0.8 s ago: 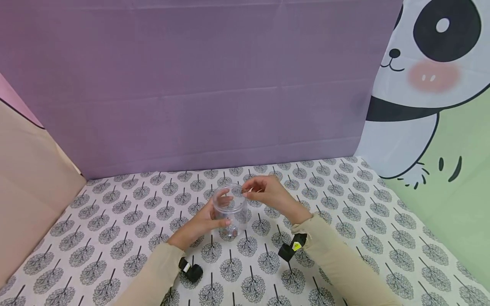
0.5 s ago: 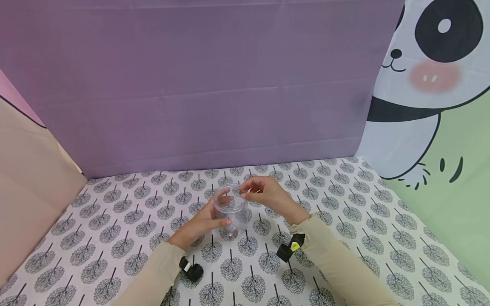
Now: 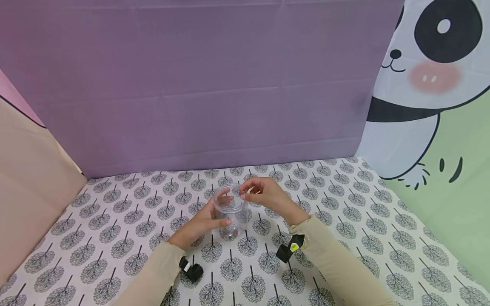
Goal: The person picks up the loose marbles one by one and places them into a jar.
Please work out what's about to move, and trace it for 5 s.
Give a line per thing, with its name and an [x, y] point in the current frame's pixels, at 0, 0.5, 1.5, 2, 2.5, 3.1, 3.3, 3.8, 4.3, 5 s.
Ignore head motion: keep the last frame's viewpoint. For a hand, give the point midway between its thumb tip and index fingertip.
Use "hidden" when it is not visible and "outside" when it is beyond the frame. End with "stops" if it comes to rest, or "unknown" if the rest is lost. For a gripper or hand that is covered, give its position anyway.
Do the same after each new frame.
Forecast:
small clear glass marble: [241, 196] [242, 195] [233, 232] stops
right hand: [234, 193] [235, 193] [246, 195] [259, 195] [271, 197] [280, 203] [281, 204] [282, 205] [280, 208] [279, 209]

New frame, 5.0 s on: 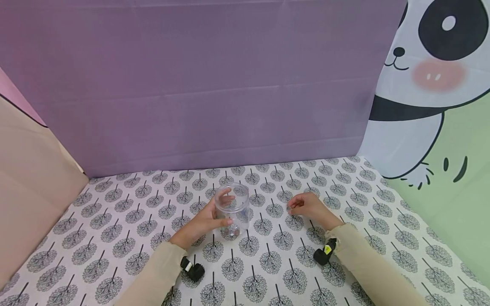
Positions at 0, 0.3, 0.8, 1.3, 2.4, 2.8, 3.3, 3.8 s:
small clear glass marble: [289, 210] [289, 210] [290, 211] [289, 209] [271, 199] [265, 195] [256, 192] [249, 191]
right hand: [281, 209] [281, 209] [281, 209] [281, 207] [263, 198] [256, 194] [249, 192] [242, 191]

